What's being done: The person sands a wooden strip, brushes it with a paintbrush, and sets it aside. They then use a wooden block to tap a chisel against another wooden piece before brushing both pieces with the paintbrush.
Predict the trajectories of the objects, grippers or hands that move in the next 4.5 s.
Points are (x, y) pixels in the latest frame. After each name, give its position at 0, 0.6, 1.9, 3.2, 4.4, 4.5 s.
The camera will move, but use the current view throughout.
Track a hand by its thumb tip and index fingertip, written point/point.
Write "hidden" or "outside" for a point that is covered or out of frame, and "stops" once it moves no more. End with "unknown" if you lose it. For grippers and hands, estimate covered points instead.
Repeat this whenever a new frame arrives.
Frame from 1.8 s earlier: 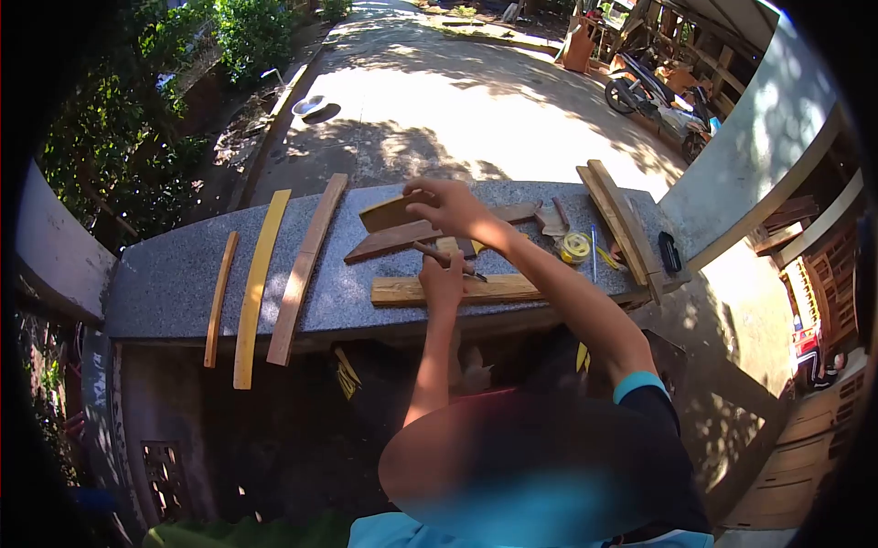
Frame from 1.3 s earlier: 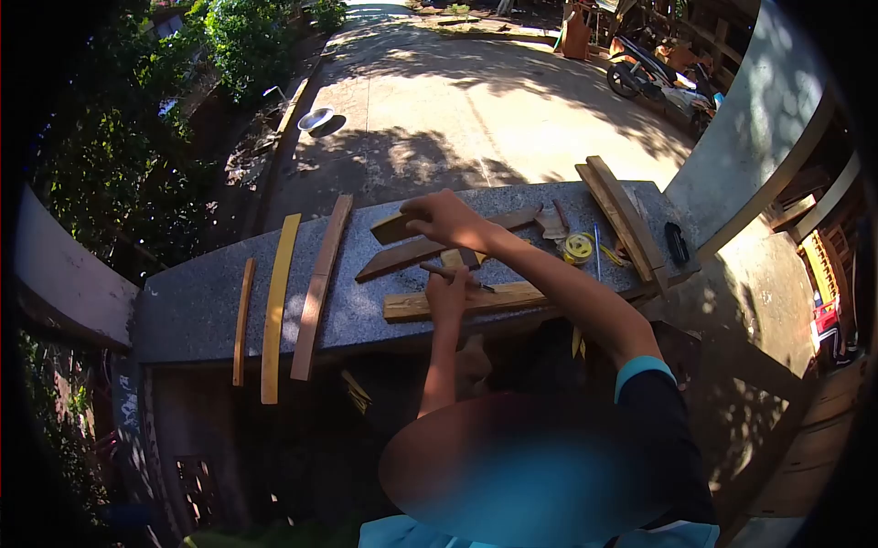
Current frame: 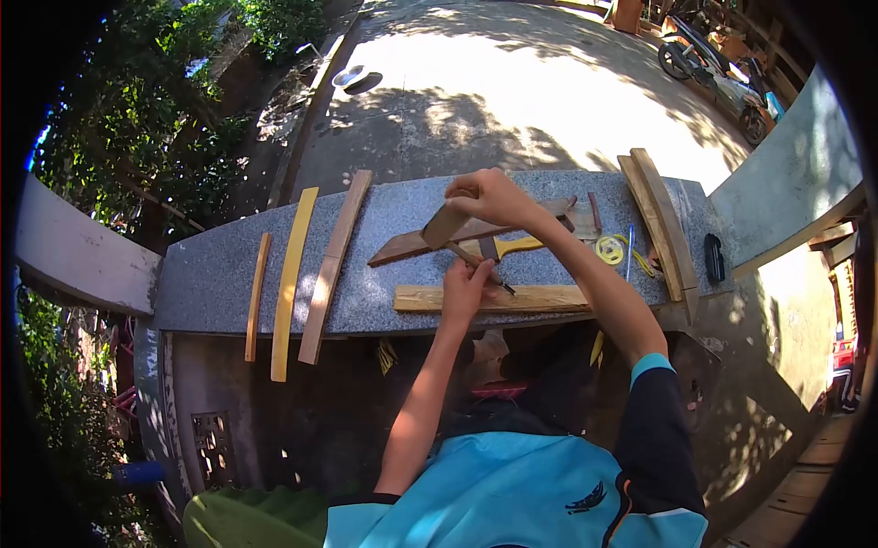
short wooden block: (447, 219) (435, 166) (557, 223) (654, 284) (603, 280) (638, 268)
wooden-handled chisel: (480, 267) (482, 268) (483, 237) (547, 282) (545, 271) (545, 270)
left hand: (489, 261)/(486, 261) (492, 262)/(486, 262) (498, 237)/(491, 238) (560, 298)/(544, 299) (562, 286)/(547, 294) (563, 285)/(548, 294)
right hand: (452, 202)/(450, 194) (451, 180)/(445, 168) (581, 235)/(575, 227) (637, 300)/(638, 291) (609, 299)/(604, 292) (631, 287)/(625, 275)

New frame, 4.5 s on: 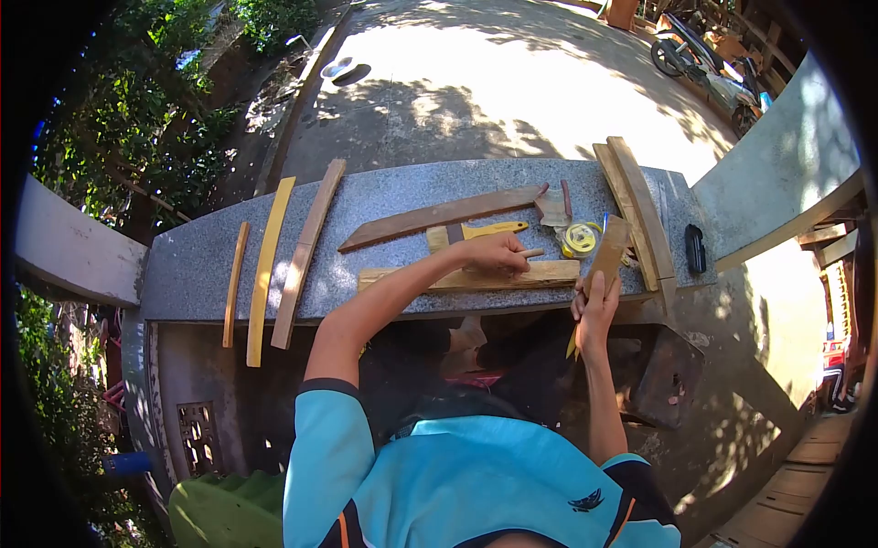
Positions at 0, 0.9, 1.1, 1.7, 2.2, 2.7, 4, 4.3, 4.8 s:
short wooden block: (608, 255) (595, 243) (567, 251) (557, 230) (564, 211) (568, 201) (517, 150) (467, 179) (450, 149)
wooden-handled chisel: (510, 256) (510, 249) (511, 250) (508, 245) (501, 235) (497, 232) (460, 213) (456, 214) (437, 218)
left hand: (529, 271)/(514, 280) (533, 260)/(521, 270) (532, 261)/(521, 269) (527, 254)/(515, 264) (524, 241)/(513, 253) (519, 236)/(511, 247) (471, 205)/(470, 219) (464, 206)/(464, 218) (445, 207)/(448, 217)
right hand: (600, 274)/(595, 262) (602, 259)/(601, 241) (583, 267)/(582, 246) (585, 241)/(581, 223) (577, 223)/(578, 209) (574, 214)/(564, 208) (539, 156)/(530, 151) (496, 156)/(492, 153) (466, 145)/(465, 141)

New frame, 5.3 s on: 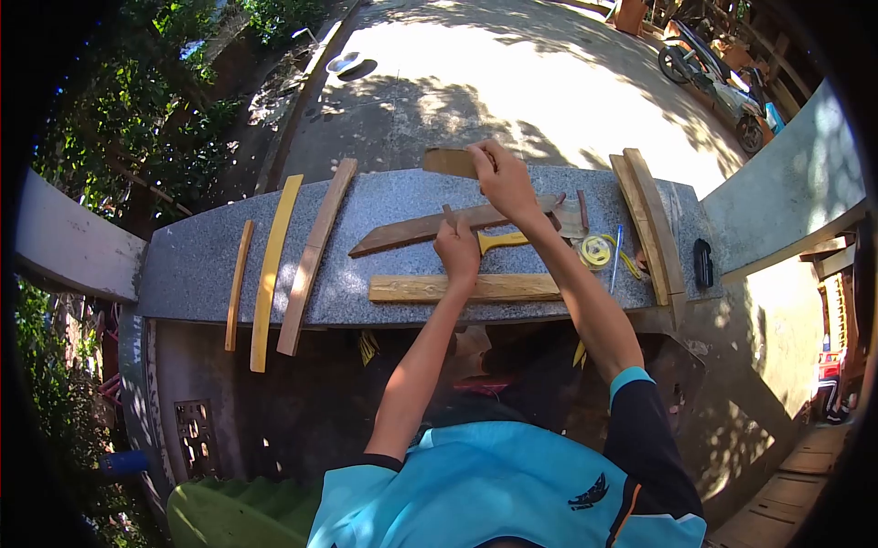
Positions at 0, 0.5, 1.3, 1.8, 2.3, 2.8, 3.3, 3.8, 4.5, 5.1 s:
short wooden block: (454, 162) (447, 173) (414, 159) (509, 190) (519, 220) (521, 219) (519, 221) (605, 290) (607, 298) (600, 260)
wooden-handled chisel: (453, 227) (449, 228) (445, 232) (420, 260) (466, 289) (453, 264) (450, 269) (536, 315) (524, 267) (515, 252)
left hand: (461, 216)/(461, 225) (458, 220)/(459, 228) (451, 221)/(452, 225) (409, 230)/(420, 234) (484, 293)/(473, 287) (450, 234)/(458, 235) (434, 234)/(439, 267) (547, 323)/(531, 323) (555, 252)/(542, 258) (537, 232)/(527, 239)
right hand: (465, 156)/(465, 159) (458, 164)/(460, 162) (428, 155)/(425, 150) (533, 207)/(528, 192) (540, 229)/(535, 217) (542, 226)/(536, 217) (542, 226)/(534, 218) (572, 310)/(576, 286) (594, 325)/(611, 291) (597, 280)/(609, 249)

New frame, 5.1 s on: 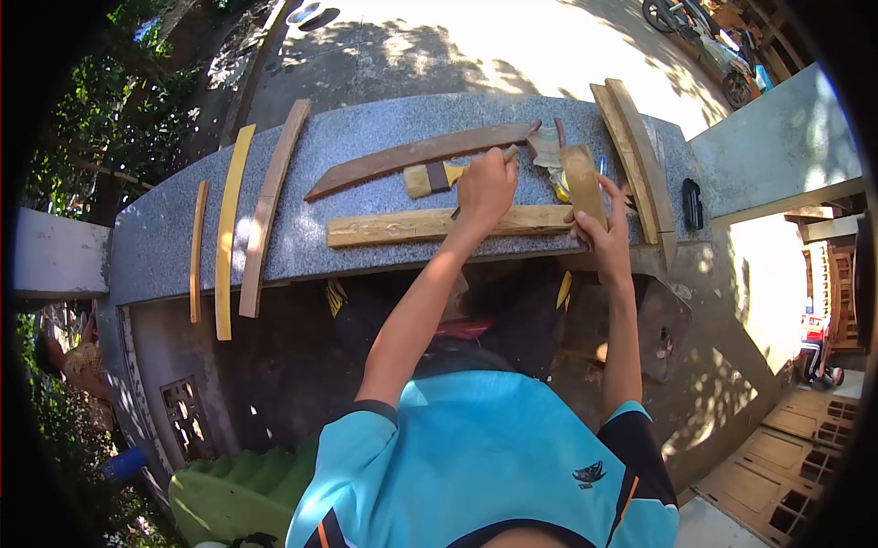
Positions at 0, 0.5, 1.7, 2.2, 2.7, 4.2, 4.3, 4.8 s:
short wooden block: (583, 189) (578, 129) (541, 139) (601, 225) (544, 301) (509, 169) stops
wooden-handled chisel: (486, 182) (484, 189) (482, 179) (499, 218) (493, 259) (420, 194) (395, 197) (405, 199)
left hand: (511, 160)/(499, 168) (501, 151)/(492, 161) (503, 157)/(494, 164) (532, 217)/(523, 214) (515, 267)/(489, 265) (437, 182)/(427, 192) (408, 154)/(407, 188) (372, 158)/(392, 195)
right hand: (581, 211)/(593, 178) (576, 141)/(590, 122) (565, 137)/(562, 120) (573, 249)/(590, 217) (515, 299)/(524, 290) (493, 194)/(504, 179) stops

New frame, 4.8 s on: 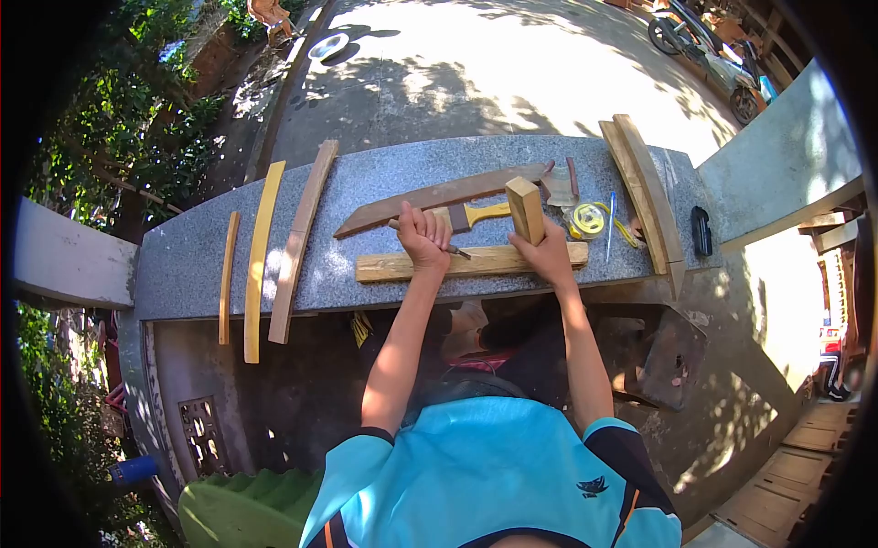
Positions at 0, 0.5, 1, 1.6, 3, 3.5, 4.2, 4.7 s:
short wooden block: (525, 211) (528, 208) (526, 209) (374, 185) (381, 185) (394, 182) (388, 189) (376, 149)
left hand: (398, 201)/(417, 236) (405, 203)/(417, 231) (404, 196)/(419, 222) (405, 207)/(416, 229) (440, 219)/(431, 247) (445, 237)/(438, 242) stops
right hand: (511, 235)/(520, 220) (512, 233)/(520, 218) (511, 234)/(521, 219) (387, 190)/(382, 170) (383, 168)/(383, 154) (395, 167)/(396, 151) (381, 168)/(380, 158) (387, 151)/(388, 143)

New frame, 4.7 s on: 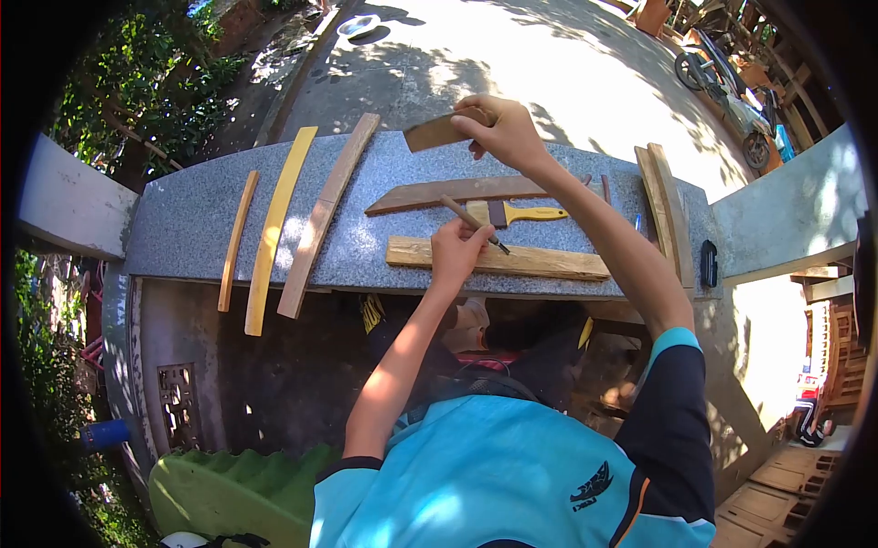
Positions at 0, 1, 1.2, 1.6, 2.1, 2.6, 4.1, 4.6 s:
short wooden block: (442, 130) (473, 164) (480, 161) (509, 165) (535, 133) (517, 159) (535, 140) (544, 147)
wooden-handled chisel: (475, 225) (489, 218) (493, 217) (498, 218) (503, 217) (507, 220) stops
left hand: (491, 227)/(482, 232) (502, 224)/(494, 225) (506, 225)/(498, 223) (510, 228)/(506, 220) (512, 230)/(498, 216) (512, 230)/(502, 218) (515, 230)/(508, 213) (514, 228)/(509, 212)
right hand: (454, 135)/(453, 127) (489, 139)/(488, 131) (503, 129)/(501, 121) (532, 162)/(528, 154) (541, 144)/(540, 136) (538, 138)/(535, 136) (558, 139)/(553, 136) (575, 144)/(571, 136)

